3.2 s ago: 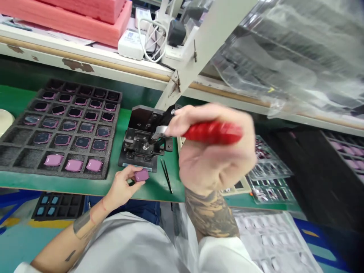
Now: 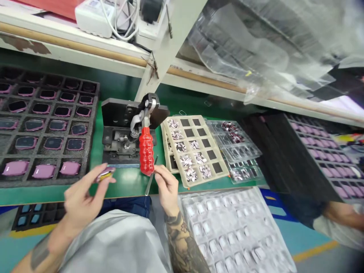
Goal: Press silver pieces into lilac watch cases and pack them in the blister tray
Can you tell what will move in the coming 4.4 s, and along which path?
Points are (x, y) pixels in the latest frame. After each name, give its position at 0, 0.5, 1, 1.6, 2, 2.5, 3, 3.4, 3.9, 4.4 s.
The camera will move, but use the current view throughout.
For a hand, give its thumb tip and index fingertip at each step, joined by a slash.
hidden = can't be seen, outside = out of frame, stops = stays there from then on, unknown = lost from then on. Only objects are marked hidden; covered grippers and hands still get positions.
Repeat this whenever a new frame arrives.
black tweezers: (150, 183) (151, 180) (143, 169) (141, 170) (170, 166) (200, 167) (150, 164) stops
lilac watch case: (105, 174) (125, 168) (125, 171) (123, 166) (124, 168) (125, 168) (126, 172) (128, 176) (131, 173) (129, 173)
left hand: (114, 178)/(111, 163) (129, 172)/(128, 159) (128, 173)/(128, 160) (122, 167)/(124, 156) (125, 169)/(126, 162) (125, 169)/(125, 159) (125, 173)/(121, 166) (127, 177)/(125, 171) (131, 175)/(133, 172) (131, 174)/(132, 171)
right hand: (154, 173)/(148, 167) (139, 176)/(138, 171) (139, 169)/(136, 167) (147, 168)/(145, 168) (158, 165)/(157, 161) (182, 166)/(180, 166) (172, 159)/(166, 153) (183, 145)/(179, 146) (168, 164)/(164, 162) (136, 166)/(133, 167)

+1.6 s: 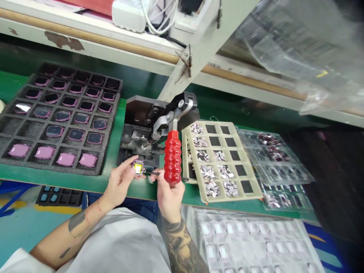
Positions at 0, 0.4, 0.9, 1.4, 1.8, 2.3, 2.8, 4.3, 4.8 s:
black tweezers: (156, 174) (189, 177) (229, 185) (166, 168) stops
lilac watch case: (138, 168) (139, 170) (139, 170) (141, 175) (143, 180) (146, 177) (144, 177) (146, 186) (141, 183)
left hand: (136, 169)/(138, 157) (140, 171)/(141, 164) (139, 171)/(140, 160) (138, 175)/(135, 167) (140, 179)/(139, 173) (144, 178)/(146, 175) (145, 177)/(146, 174) (142, 182)/(141, 171) (140, 176)/(133, 165)
right hand: (163, 174)/(160, 173) (176, 173)/(176, 169) (206, 180)/(202, 179) (191, 168)/(185, 161) (205, 154)/(201, 154) (187, 174)/(183, 171) (151, 170)/(147, 170) (213, 239)/(210, 228) (219, 242)/(218, 232)

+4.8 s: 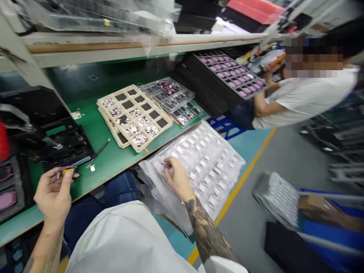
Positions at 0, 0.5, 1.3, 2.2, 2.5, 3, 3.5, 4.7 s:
red press lever handle: (2, 141) (2, 141) (2, 141) (2, 141) (2, 141) (2, 141) outside (50, 34)
lilac watch case: (66, 173) (64, 170) (59, 178) (56, 167) (58, 168) (56, 173) (60, 168) hidden
lilac watch back cover: (167, 164) (136, 169) (58, 181) (57, 167) (58, 168) (56, 173) (60, 168) hidden
left hand: (74, 169)/(65, 165) (75, 171)/(72, 161) (76, 175)/(74, 159) (60, 167)/(66, 158) (58, 171)/(66, 163) (63, 172)/(70, 168) (70, 171)/(63, 165) (72, 157)/(77, 148)
right hand: (166, 168)/(163, 162) (77, 175)/(60, 175) (68, 177)/(44, 176) (70, 171)/(55, 163) (70, 166)/(66, 163) (70, 159)/(69, 156) unknown

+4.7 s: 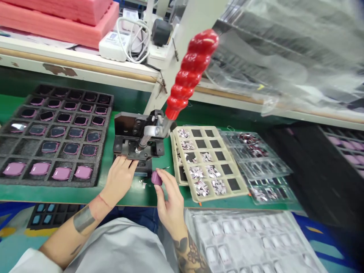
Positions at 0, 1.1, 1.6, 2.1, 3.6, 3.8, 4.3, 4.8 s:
red press lever handle: (191, 73) hidden hidden (157, 158) stops
black tweezers: (152, 171) (152, 171) (152, 171) (152, 171) (162, 197) (162, 196) (167, 195) (209, 176)
lilac watch case: (156, 178) outside outside hidden outside stops
lilac watch case: (51, 147) (51, 147) (51, 147) (50, 145) (132, 186) (132, 187) (130, 182) (121, 172)
lilac watch back cover: (156, 178) outside outside hidden outside outside outside hidden
left hand: (132, 166)/(139, 159) (3, 165)/(1, 160) (9, 160)/(1, 151) (43, 147)/(48, 143) (136, 190)/(136, 175) (135, 190)/(135, 175) (133, 186)/(132, 169) (124, 176)/(122, 162)

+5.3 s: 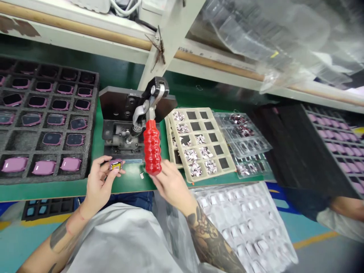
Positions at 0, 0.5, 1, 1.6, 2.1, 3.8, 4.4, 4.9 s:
red press lever handle: (152, 148) (152, 148) (152, 148) (152, 148) (152, 148) (152, 148) (152, 148) (140, 161)
lilac watch case: (115, 165) (125, 171) (129, 175) (127, 184) (149, 195) (124, 164) (127, 167) (132, 169)
left hand: (117, 168)/(111, 159) (126, 174)/(127, 170) (128, 179)/(132, 173) (136, 191)/(134, 185) (162, 207)/(158, 197) (122, 167)/(125, 154) (122, 169)/(126, 167) (132, 177)/(130, 163)
right hand: (152, 173)/(145, 166) (145, 174)/(145, 173) (135, 178)/(129, 178) (136, 196)/(137, 182) (155, 219)/(164, 197) (128, 170)/(124, 163) (129, 166)/(124, 164) (138, 181)/(121, 159)

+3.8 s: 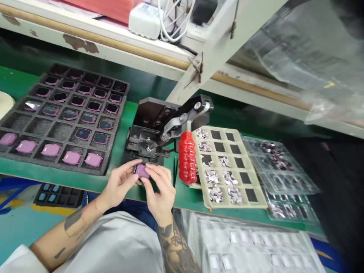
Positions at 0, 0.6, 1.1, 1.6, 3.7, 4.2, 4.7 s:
red press lever handle: (187, 158) (187, 158) (167, 170) (274, 31) hidden (183, 158) (183, 158)
lilac watch case: hidden hidden hidden (144, 152) (8, 119) (8, 121) (14, 122)
lilac watch case: (139, 171) (141, 174) (143, 178) (143, 177) hidden hidden hidden
lilac watch back cover: hidden hidden hidden (144, 152) (8, 119) (8, 121) (14, 122)
left hand: (139, 173)/(143, 161) (139, 175)/(142, 174) (146, 186)/(146, 171) (145, 183)/(147, 169) (16, 119)/(17, 114) (24, 124)/(26, 112) (85, 137)/(86, 133)
right hand: (144, 177)/(143, 169) (146, 173)/(141, 171) (186, 187)/(159, 164) (178, 164)/(176, 151) unknown

